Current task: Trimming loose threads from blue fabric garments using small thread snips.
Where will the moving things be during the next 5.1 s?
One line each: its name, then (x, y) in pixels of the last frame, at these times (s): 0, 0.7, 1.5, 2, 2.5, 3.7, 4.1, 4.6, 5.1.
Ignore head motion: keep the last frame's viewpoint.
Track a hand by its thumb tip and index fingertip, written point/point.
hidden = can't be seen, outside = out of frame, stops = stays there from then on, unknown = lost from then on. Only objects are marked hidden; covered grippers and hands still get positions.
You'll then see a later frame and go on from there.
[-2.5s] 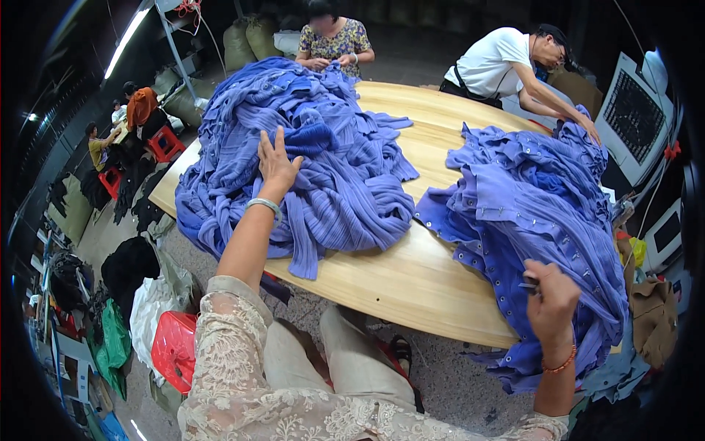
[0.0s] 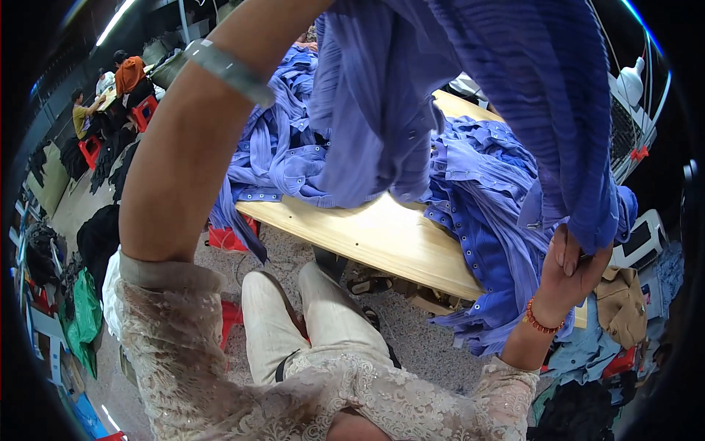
small black thread snips: hidden hidden (388, 327) (369, 320) (347, 311) (402, 267) (412, 292) (424, 303) (439, 277)
blue ribbed cardigan: (452, 77) (299, 319) (300, 310) (289, 330) (298, 321) (308, 313) (314, 320) (321, 321) (301, 321)
right hand: (606, 243)/(595, 237) (376, 344)/(380, 340) (391, 333)/(388, 330) (323, 348)/(310, 325) (334, 324)/(343, 318) (401, 269)/(392, 259) (416, 291)/(406, 283) (429, 307)/(420, 295) (445, 271)/(440, 261)

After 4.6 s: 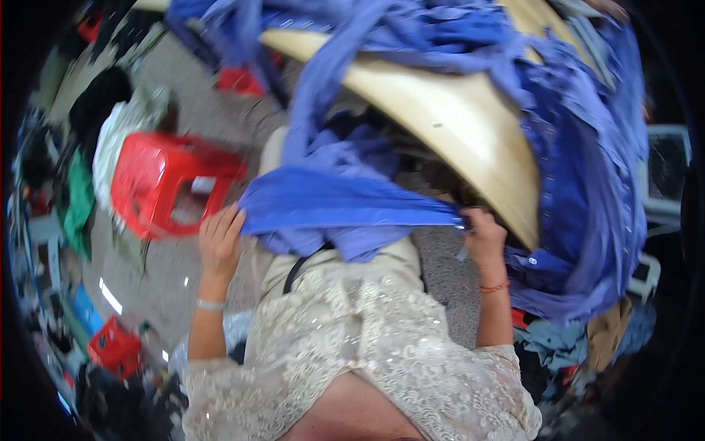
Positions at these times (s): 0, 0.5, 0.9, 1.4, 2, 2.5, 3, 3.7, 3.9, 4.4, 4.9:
small black thread snips: (465, 223) (507, 212) (597, 164) (615, 173) (624, 173) (622, 178) (617, 183) (593, 199) (583, 204) (555, 220) (509, 206)
blue ribbed cardigan: (336, 204) (308, 195) (317, 196) (320, 132) stops
blue ribbed cardigan: (595, 187) (595, 187) (601, 169) (596, 157) (595, 148) (591, 145) (592, 151) (666, 129) (574, 89) (350, 246) (325, 227)
left hand: (235, 229)/(241, 212) (239, 222)/(240, 206) (323, 167)/(333, 149) (585, 135)/(603, 122) (579, 108)/(577, 110) (578, 109)/(577, 112) (574, 136)/(562, 130) unknown
right hand: (468, 229)/(465, 213) (514, 207)/(517, 196) (600, 171)/(611, 158) (613, 164)/(609, 169) (613, 164)/(607, 168) (613, 168)/(606, 169) (604, 171)/(601, 171) unknown

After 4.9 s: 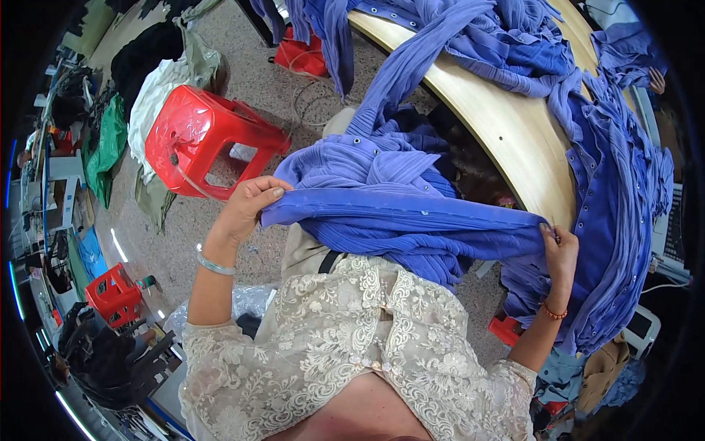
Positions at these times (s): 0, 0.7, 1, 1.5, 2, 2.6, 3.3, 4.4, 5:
small black thread snips: (554, 233) (498, 217) (366, 210) (334, 211) (342, 231) (360, 215) (394, 194) (389, 218) hidden
blue ribbed cardigan: (386, 209) (375, 198) (351, 184) (346, 169) (340, 168) (353, 173) (357, 185) stops
left hand: (281, 192)/(290, 190) (294, 174)/(301, 167) (291, 176)/(300, 168) (292, 181)/(300, 170) (287, 182)/(297, 168) (294, 183)/(301, 173) (324, 233)/(318, 218) (320, 237)/(319, 234) (319, 235)/(318, 231)
right hand: (544, 227)/(550, 240) (493, 208)/(493, 201) (365, 206)/(355, 187) (341, 201)/(324, 187) (353, 206)/(331, 192) (356, 221)/(350, 214) (381, 195)/(383, 191) (379, 218)/(382, 200) (348, 242)/(340, 219)

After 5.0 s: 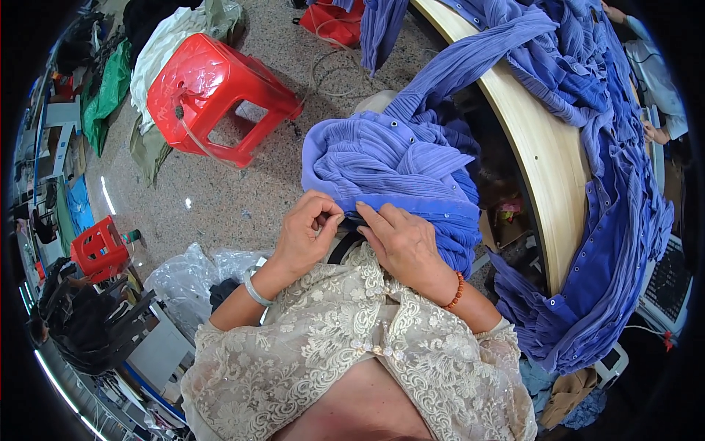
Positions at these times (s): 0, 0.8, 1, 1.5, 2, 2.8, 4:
small black thread snips: hidden hidden hidden (333, 209) hidden hidden (416, 173)
left hand: (336, 218)/(337, 214) (334, 217)/(334, 213) (332, 217)/(333, 212) (321, 208)/(320, 207) (315, 205)/(314, 204) (309, 206)/(307, 204) (350, 197)/(351, 183)
right hand: (368, 232)/(365, 206) (363, 230)/(360, 207) (366, 224)/(363, 203) (345, 218)/(340, 196) (352, 219)/(348, 196) (348, 209)/(343, 188) (397, 185)/(396, 187)

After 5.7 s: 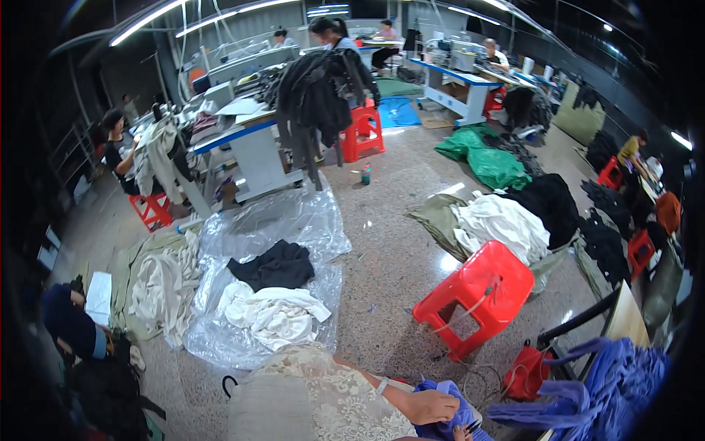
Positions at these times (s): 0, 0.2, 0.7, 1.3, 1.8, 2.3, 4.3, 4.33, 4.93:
small black thread snips: (471, 428) hidden hidden hidden hidden hidden (474, 438) (477, 438) outside
blue ribbed cardigan: (449, 406) (449, 394) (453, 387) (451, 386) (451, 387) (452, 387) (460, 421) (460, 423) (466, 439)
left hand: (445, 422)/(444, 418) (453, 415)/(451, 410) (456, 415)/(456, 411) (464, 413)/(460, 410) (459, 416)/(456, 412) (460, 407)/(465, 401) (455, 415)/(456, 419) (458, 410)/(458, 415) (465, 422)/(463, 427)
right hand: (454, 428)/(450, 426) (459, 418)/(458, 414) (465, 416)/(468, 407) (471, 424)/(465, 410) (465, 433)/(468, 413) (465, 430)/(466, 420) (461, 437)/(467, 436) (464, 434)/(468, 433) outside

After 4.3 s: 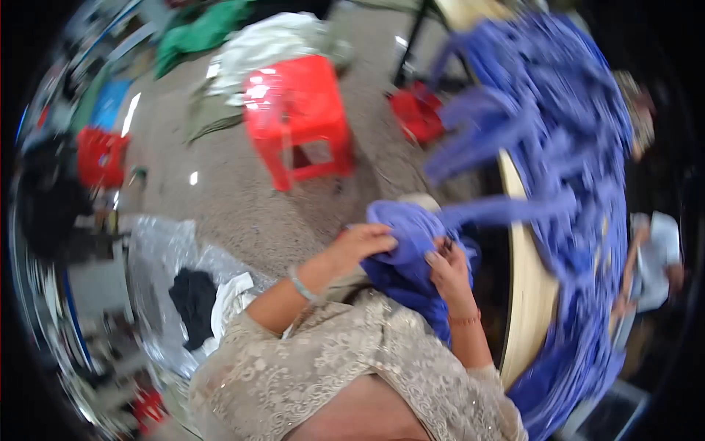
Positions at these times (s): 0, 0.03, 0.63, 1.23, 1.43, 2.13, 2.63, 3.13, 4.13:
small black thread snips: (445, 246) (448, 246) (469, 273) (448, 270) (469, 275) (429, 265) (428, 263) (425, 274) (442, 257)
blue ribbed cardigan: (413, 248) (415, 252) (438, 260) (436, 259) (436, 263) (439, 257) (439, 255) (439, 255) (429, 263)
left hand: (402, 251)/(408, 247) (396, 247)/(404, 245) (415, 253)/(422, 254) (407, 256)/(413, 267) (408, 250)/(418, 263) (405, 253)/(415, 269) (405, 255)/(416, 265) (408, 257)/(414, 267) (378, 226)/(398, 231)
right hand: (432, 260)/(437, 251) (431, 257)/(434, 250) (445, 262)/(452, 256) (442, 266)/(445, 256) (452, 266)/(458, 262) (427, 273)/(439, 254) (429, 272)/(437, 255) (426, 275)/(434, 255) (431, 262)/(425, 261)

